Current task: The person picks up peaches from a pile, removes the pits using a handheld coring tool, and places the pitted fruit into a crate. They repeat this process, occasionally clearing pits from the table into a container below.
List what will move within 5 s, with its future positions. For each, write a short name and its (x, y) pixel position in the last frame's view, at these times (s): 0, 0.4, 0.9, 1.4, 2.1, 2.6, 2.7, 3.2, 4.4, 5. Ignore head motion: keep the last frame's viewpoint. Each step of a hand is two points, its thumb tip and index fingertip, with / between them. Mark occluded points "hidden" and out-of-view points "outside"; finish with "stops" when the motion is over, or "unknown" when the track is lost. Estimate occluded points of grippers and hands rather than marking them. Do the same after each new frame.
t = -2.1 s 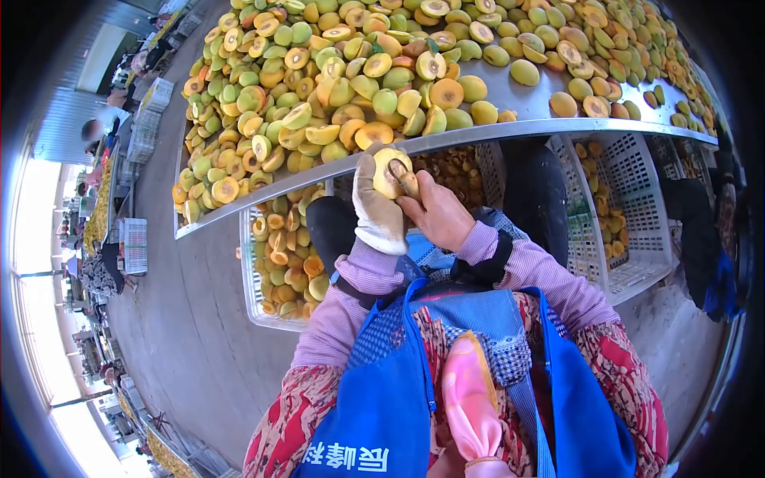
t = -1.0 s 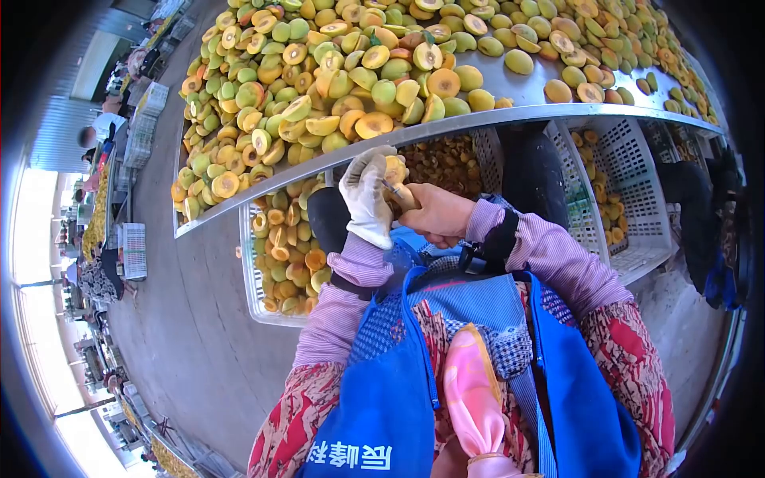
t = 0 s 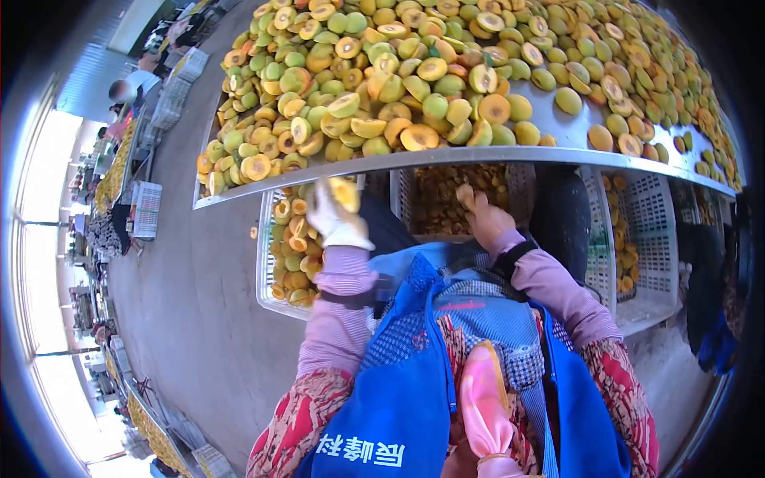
wooden-handled coring tool: (465, 194) (470, 225) (466, 184) (462, 195) (497, 186) (462, 195) (460, 194) (449, 206) (444, 222) (433, 203)
yellow-green peach half: (343, 105) (343, 105) (366, 128) (448, 195) (443, 181) (446, 181) (440, 183) (434, 200) (432, 197) (422, 194)
left hand: (343, 185)/(327, 175) (323, 108)/(308, 111) (364, 124)/(360, 113) (464, 173)/(455, 177) (428, 158)/(439, 156) (423, 169)/(438, 156) (408, 167)/(436, 157) (384, 176)/(431, 171) (436, 186)/(442, 176) (400, 171)/(416, 172)
right hand: (470, 222)/(474, 212) (479, 232)/(477, 226) (462, 206)/(470, 199) (473, 209)/(478, 200) (487, 205)/(498, 197) (456, 212)/(466, 202) (455, 213)/(467, 201) (449, 229)/(462, 212) (442, 250)/(440, 242) (452, 215)/(454, 204)

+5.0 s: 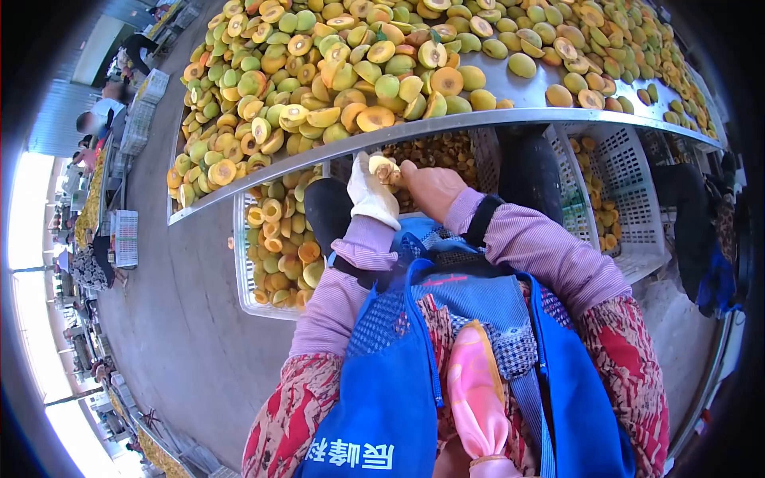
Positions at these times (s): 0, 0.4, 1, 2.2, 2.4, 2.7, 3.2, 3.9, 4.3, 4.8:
wooden-handled coring tool: (394, 177) (447, 197) (429, 165) (405, 133) (409, 130) (415, 174) (409, 162) (425, 170) (420, 171) (425, 180)
yellow peach half: (324, 117) (324, 117) (331, 105) (393, 158) (399, 158) (383, 142) (395, 145) (405, 155) (412, 156) (407, 149)
left hand: (358, 151)/(374, 151) (256, 180)/(246, 183) (341, 113)/(320, 102) (372, 135)/(391, 123) (378, 137)/(394, 123) (354, 129)/(373, 116) (365, 128)/(383, 120) (375, 127)/(403, 123) (386, 129)/(407, 126) (408, 139)/(414, 129)
right hand: (415, 186)/(415, 176) (441, 204)/(442, 195) (428, 179)/(436, 169) (406, 145)/(411, 123) (408, 147)/(414, 124) (409, 194)/(418, 181) (403, 179)/(416, 166) (422, 194)/(429, 168) (421, 198)/(426, 174) (422, 206)/(423, 193)

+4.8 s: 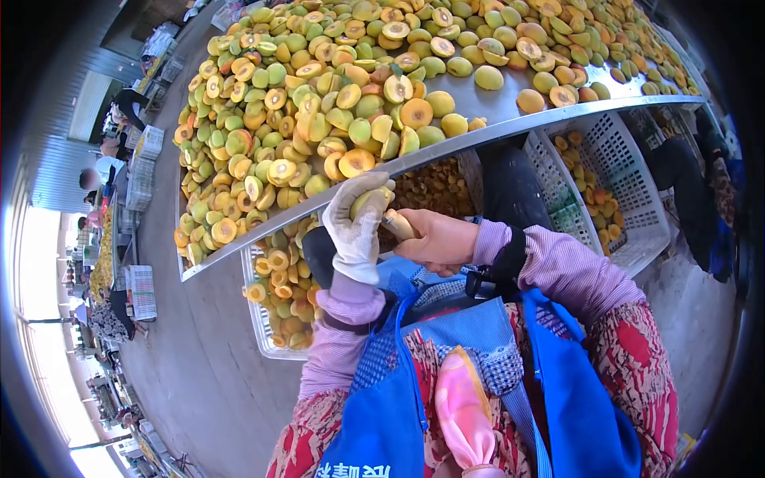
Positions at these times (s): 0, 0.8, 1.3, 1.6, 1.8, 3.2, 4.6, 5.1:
wooden-handled coring tool: (397, 225) (394, 207) (425, 216) (416, 196) (399, 178) (385, 218) (406, 194) (377, 200)
yellow peach half: (372, 202) (346, 215) hidden hidden hidden hidden hidden hidden
large orange peach half: (356, 164) (356, 164) (356, 164) (358, 152) (358, 172) (375, 201) hidden hidden
orange peach half: (335, 166) (335, 166) (335, 166) (335, 166) (335, 166) (335, 166) (336, 160) (356, 193)
left hand: (371, 192)/(378, 179) (341, 206)/(333, 200) (344, 164)/(327, 166) (360, 153)/(343, 145) (349, 164)/(349, 155) (341, 180)/(369, 183) (341, 157)/(329, 149) (337, 188)/(352, 176)
right hand: (397, 251)/(398, 236) (411, 225)/(413, 211) (429, 230)/(433, 217) (409, 210)/(417, 198) (395, 195)/(403, 184) (386, 241)/(396, 228) (404, 212)/(410, 207) (377, 218)/(392, 204)

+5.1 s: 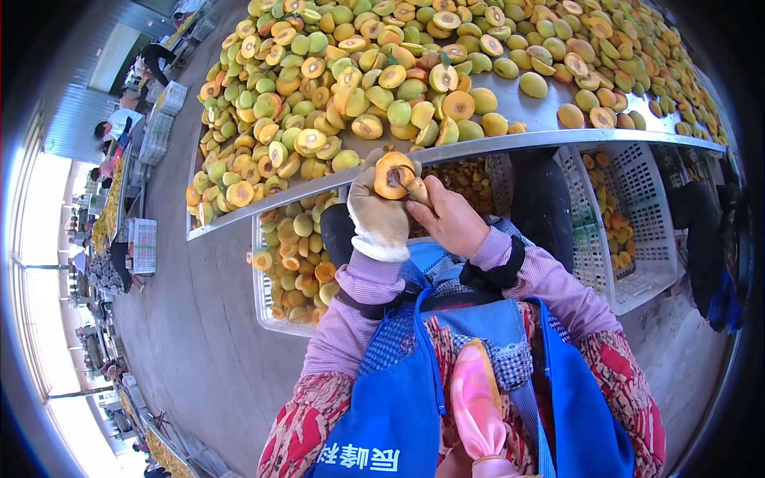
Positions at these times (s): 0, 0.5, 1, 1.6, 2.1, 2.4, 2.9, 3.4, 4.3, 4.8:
wooden-handled coring tool: (414, 186) (412, 186) (408, 188) (418, 210) (457, 220) (445, 224) (385, 187) (391, 196) (401, 210) (412, 206)
orange peach half: (393, 176) (399, 170) (394, 165) (406, 190) hidden hidden hidden hidden hidden hidden
yellow peach half: (311, 142) (311, 142) (311, 142) (311, 142) (311, 142) (310, 138) (331, 167) (373, 184) (386, 194) (395, 195)
left hand: (374, 168)/(392, 157) (361, 156)/(393, 151) (358, 149)/(396, 148) (372, 146)/(420, 183) (286, 202)/(284, 199) (306, 139)/(291, 141) (325, 160)/(329, 146) (319, 170)/(368, 161) (352, 152)/(395, 179) (355, 151)/(406, 177)
right hand: (412, 204)/(428, 193) (410, 205)/(418, 188) (402, 203)/(402, 206) (416, 222)/(427, 230) (447, 220)/(451, 212) (443, 234)/(443, 220) (384, 203)/(389, 201) (387, 212)/(397, 199) (394, 229)/(403, 233) (417, 225)/(418, 209)

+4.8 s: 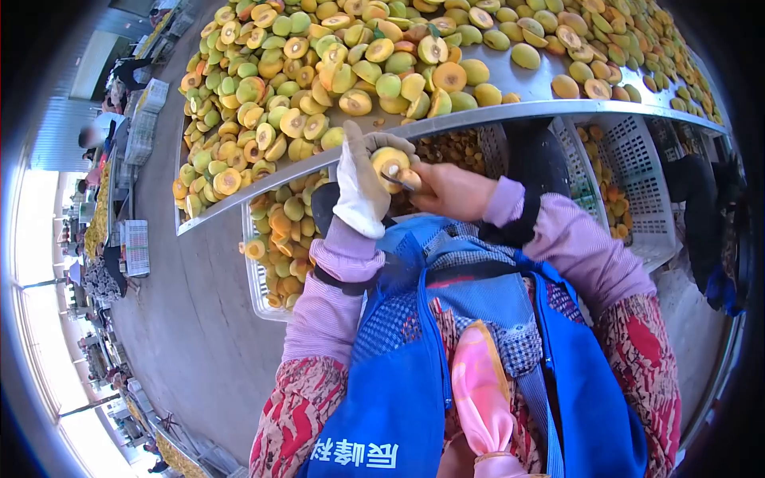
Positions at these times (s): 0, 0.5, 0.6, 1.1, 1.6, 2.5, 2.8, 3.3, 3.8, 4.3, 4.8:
wooden-handled coring tool: (408, 179) (410, 153) (424, 160) (442, 189) (384, 148) (388, 172) (392, 173) (403, 183) (407, 178) (399, 185) (413, 181)
yellow peach half: (390, 167) (351, 174) (313, 183) hidden hidden hidden hidden hidden hidden hidden hidden
yellow-green peach half: (316, 127) (316, 127) (316, 127) (316, 127) (329, 136) (366, 161) (376, 166) (388, 175) (392, 172) (388, 169) (403, 159)
left hand: (345, 123)/(400, 148) (355, 171)/(341, 154) (306, 177)/(293, 167) (324, 122)/(300, 122) (322, 131)/(323, 120) (315, 142)/(361, 136) (344, 142)/(373, 139) (349, 136)/(396, 150) (353, 136)/(404, 151) (351, 136)/(394, 153) (381, 133)/(413, 148)
right hand: (414, 199)/(414, 182) (420, 174)/(427, 157) (434, 187)/(441, 173) (441, 201)/(445, 185) (380, 167)/(390, 153) (388, 194)/(397, 177) (393, 193)/(394, 179) (412, 204)/(409, 183) (413, 203)/(412, 183) (397, 206)/(409, 212) (410, 199)/(419, 203)

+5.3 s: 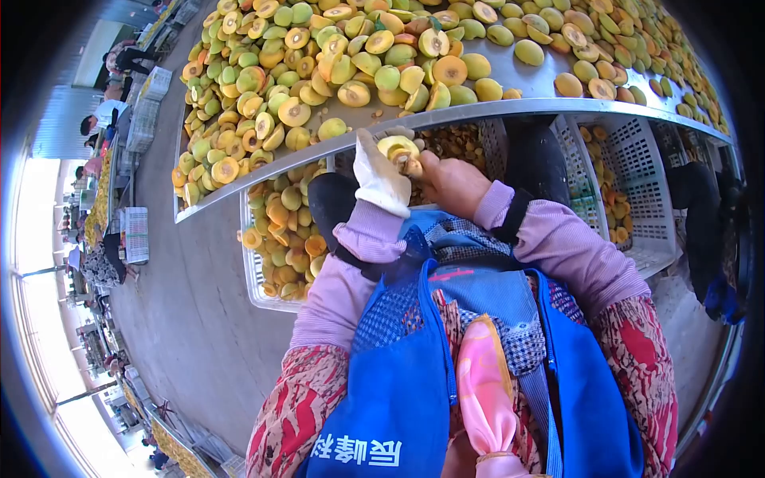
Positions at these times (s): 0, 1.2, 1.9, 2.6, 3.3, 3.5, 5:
wooden-handled coring tool: (412, 166) (423, 134) (453, 169) (440, 147) (418, 156) (422, 141) (396, 178)
green-skinned peach half: (332, 129) (380, 116) (402, 107) (417, 127) (401, 135) (403, 128) (378, 170)
left hand: (358, 133)/(400, 134) (398, 121)/(379, 89) (415, 109)/(397, 81) (387, 106)/(420, 106) (375, 115)/(397, 116) (384, 110)/(395, 101) (326, 135)/(386, 144)
right hand: (424, 187)/(426, 171) (418, 147)/(422, 143) (449, 187)/(454, 171) (435, 165)/(446, 155) (411, 178)/(412, 167) (413, 159)/(411, 154) (400, 204)/(406, 183)

